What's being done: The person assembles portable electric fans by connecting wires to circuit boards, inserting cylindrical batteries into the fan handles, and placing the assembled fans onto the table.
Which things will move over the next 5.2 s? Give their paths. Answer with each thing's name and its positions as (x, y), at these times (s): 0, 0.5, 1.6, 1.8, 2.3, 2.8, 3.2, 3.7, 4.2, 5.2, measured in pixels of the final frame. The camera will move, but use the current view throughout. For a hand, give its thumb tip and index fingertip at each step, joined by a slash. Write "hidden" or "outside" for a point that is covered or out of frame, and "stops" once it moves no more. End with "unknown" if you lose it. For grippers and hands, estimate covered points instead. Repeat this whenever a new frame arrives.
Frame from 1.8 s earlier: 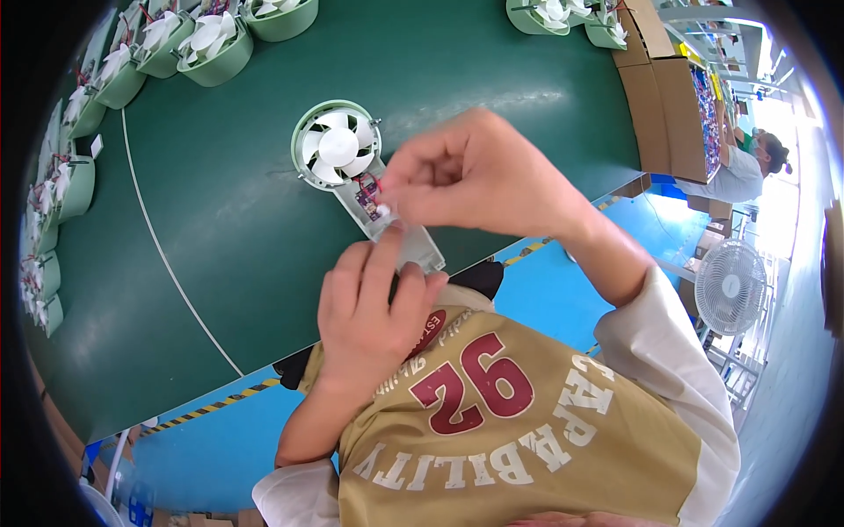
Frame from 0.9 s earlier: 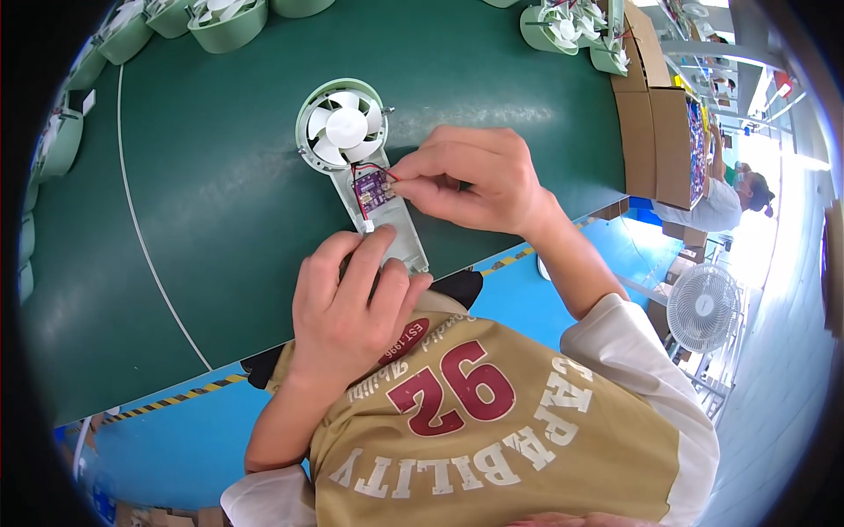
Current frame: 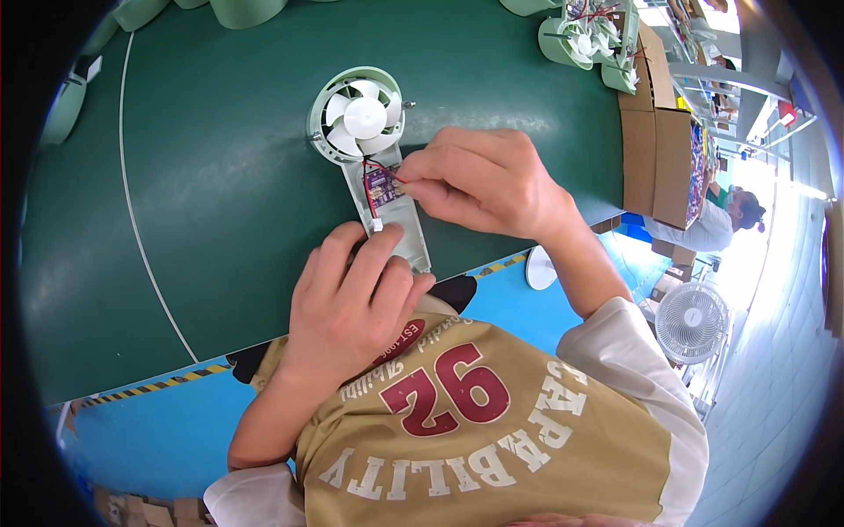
green handheld fan with open handle: (376, 171) (377, 171) (389, 163) (389, 163) (385, 163) (384, 166) (381, 163) (388, 167) (391, 165) (370, 155)
left hand: (414, 274)/(388, 271) (416, 270)/(394, 263) (394, 233)/(369, 212) (396, 235)/(374, 218) (367, 228)/(367, 209) (383, 246)/(380, 234) (379, 236)/(365, 228) (378, 238)/(372, 220) (380, 229)/(372, 221) (359, 219)/(338, 182)
right hand: (415, 183)/(412, 173) (418, 192)/(408, 177) (429, 219)/(410, 229) (414, 216)/(393, 229) (391, 199)/(381, 225) (391, 215)/(383, 224) (395, 193)/(393, 186) (398, 181)/(395, 168) (406, 184)/(402, 177) (695, 90)/(687, 81)

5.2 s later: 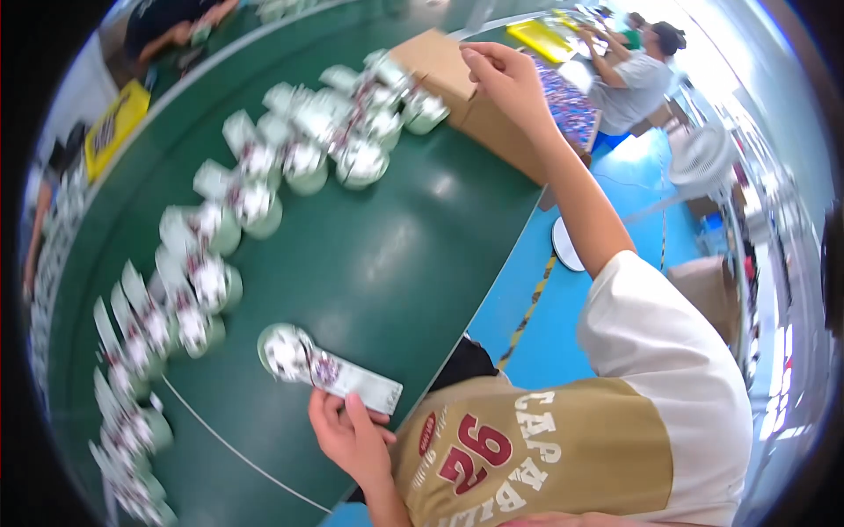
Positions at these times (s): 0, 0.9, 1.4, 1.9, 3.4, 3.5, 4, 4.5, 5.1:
blue cylindrical battery: hidden hidden (402, 390) (404, 400) (377, 334) (376, 333) (375, 341) (380, 351) (386, 363)
left hand: (350, 396)/(327, 382) (330, 411)/(313, 403) (398, 414)/(373, 398) (404, 407)/(396, 403) (370, 385)/(368, 392) (369, 386)/(369, 393) (369, 387)/(371, 397) (369, 390)/(371, 401) (372, 391)/(378, 402)
right hand: (467, 54)/(461, 50) (556, 45)/(540, 47) (413, 383)/(403, 383) (419, 387)/(407, 387) (359, 353)/(350, 350) (358, 351)/(349, 348) (357, 353)/(349, 353) (377, 354)/(357, 361) (386, 375)/(345, 359)

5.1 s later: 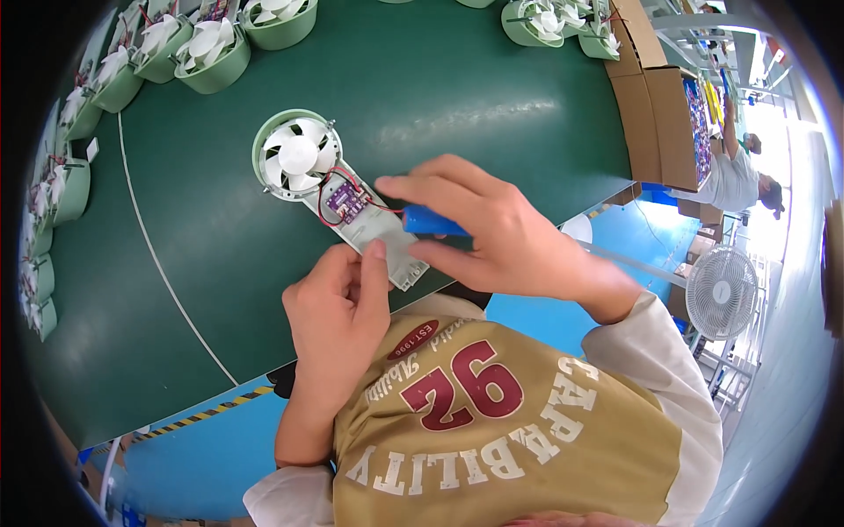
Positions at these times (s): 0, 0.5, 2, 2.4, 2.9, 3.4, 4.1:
green handheld fan with open handle: (336, 194) (350, 198) (327, 209) (328, 203) (325, 205) (331, 201) (333, 201)
blue cylindrical battery: (434, 223) (442, 239) (391, 240) (384, 230) (380, 231) hidden hidden
left hand: (377, 249)/(372, 266) (398, 259)/(386, 274) (407, 270)/(411, 261) (409, 270)/(411, 259) (412, 274)/(412, 260) (342, 246)/(330, 232) (316, 242)/(312, 227)
right hand: (417, 238)/(387, 186) (437, 256)/(428, 216) (428, 260)/(421, 227) (428, 245)/(428, 231) (429, 248)/(415, 228) (370, 226)/(353, 198) (382, 244)/(379, 242)

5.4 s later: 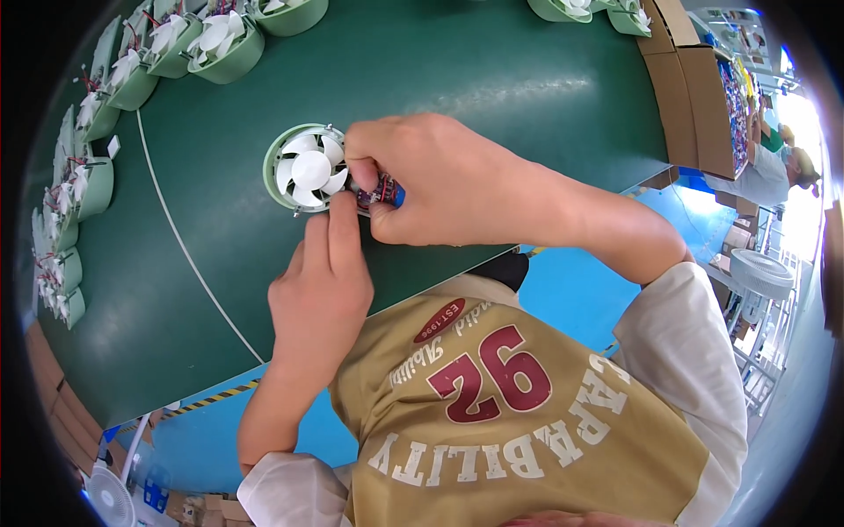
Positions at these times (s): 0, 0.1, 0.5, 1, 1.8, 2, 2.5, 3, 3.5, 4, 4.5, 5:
green handheld fan with open handle: (363, 187) (365, 186) (348, 199) (341, 222) hidden hidden hidden hidden hidden hidden hidden hidden
blue cylindrical battery: (397, 196) (402, 196) (396, 215) (404, 222) hidden hidden hidden hidden hidden hidden hidden hidden
green handheld fan with open handle: (289, 11) (289, 11) (289, 11) (289, 11) (289, 11) (289, 11) outside (297, 120) (377, 212) (381, 197) (391, 215) (390, 213)
left hand: (332, 246)/(345, 192) (337, 243)/(342, 193) (325, 185)/(279, 149) (296, 211)/(284, 175) unknown
right hand: (382, 202)/(381, 176) (384, 201)/(384, 170) (381, 222)/(370, 180) (390, 246)/(374, 180) (532, 237)/(546, 251) (525, 235)/(545, 254) (531, 230)/(547, 247) (534, 211)/(552, 234) (425, 219)/(413, 174) (422, 211)/(424, 210) (419, 251)/(431, 260) (415, 251)/(411, 252)

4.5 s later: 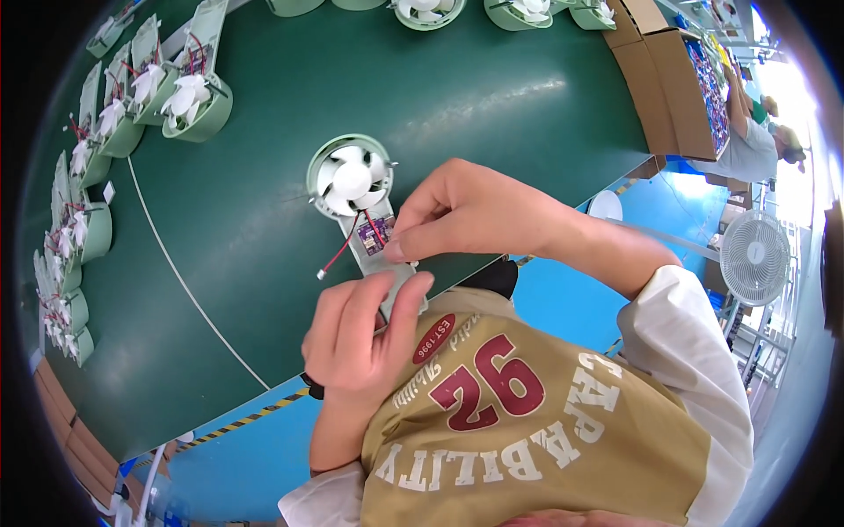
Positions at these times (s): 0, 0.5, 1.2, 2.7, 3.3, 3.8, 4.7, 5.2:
left hand: (416, 276)/(387, 277) (401, 274)/(389, 272) (391, 272)/(380, 260) (391, 260)/(386, 274) (392, 260)/(383, 282) (393, 257)/(383, 283) (390, 265)/(385, 278) (391, 262)/(386, 273)
right hand: (397, 252)/(410, 259) (393, 251)/(390, 254) (400, 257)/(396, 253) (397, 216)/(382, 211) (395, 214)/(377, 216) (403, 223)/(381, 220) (400, 230)/(383, 223) (398, 219)/(382, 215)

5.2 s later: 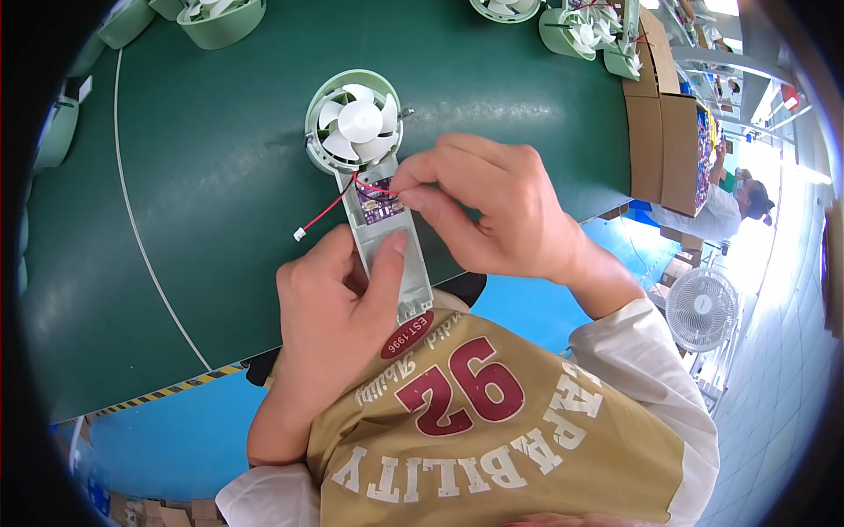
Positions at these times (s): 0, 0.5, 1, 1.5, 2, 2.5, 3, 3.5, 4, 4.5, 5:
left hand: (397, 240)/(384, 252) (396, 237)/(383, 256) (392, 239)/(379, 254) (332, 252)/(312, 224) (339, 243)/(317, 225) (388, 256)/(385, 245) (377, 260)/(365, 251) (376, 257)/(363, 257) (389, 253)/(374, 250) (386, 250)/(376, 226) (400, 250)/(389, 233)
right hand: (421, 194)/(409, 185) (440, 212)/(408, 185) (446, 229)/(400, 185) (474, 214)/(443, 188) (389, 253)/(370, 255) (381, 225)/(367, 243) (384, 234)/(369, 241) (394, 239)/(381, 237) (396, 198)/(392, 196) (407, 244)/(403, 234) (418, 195)/(414, 186)

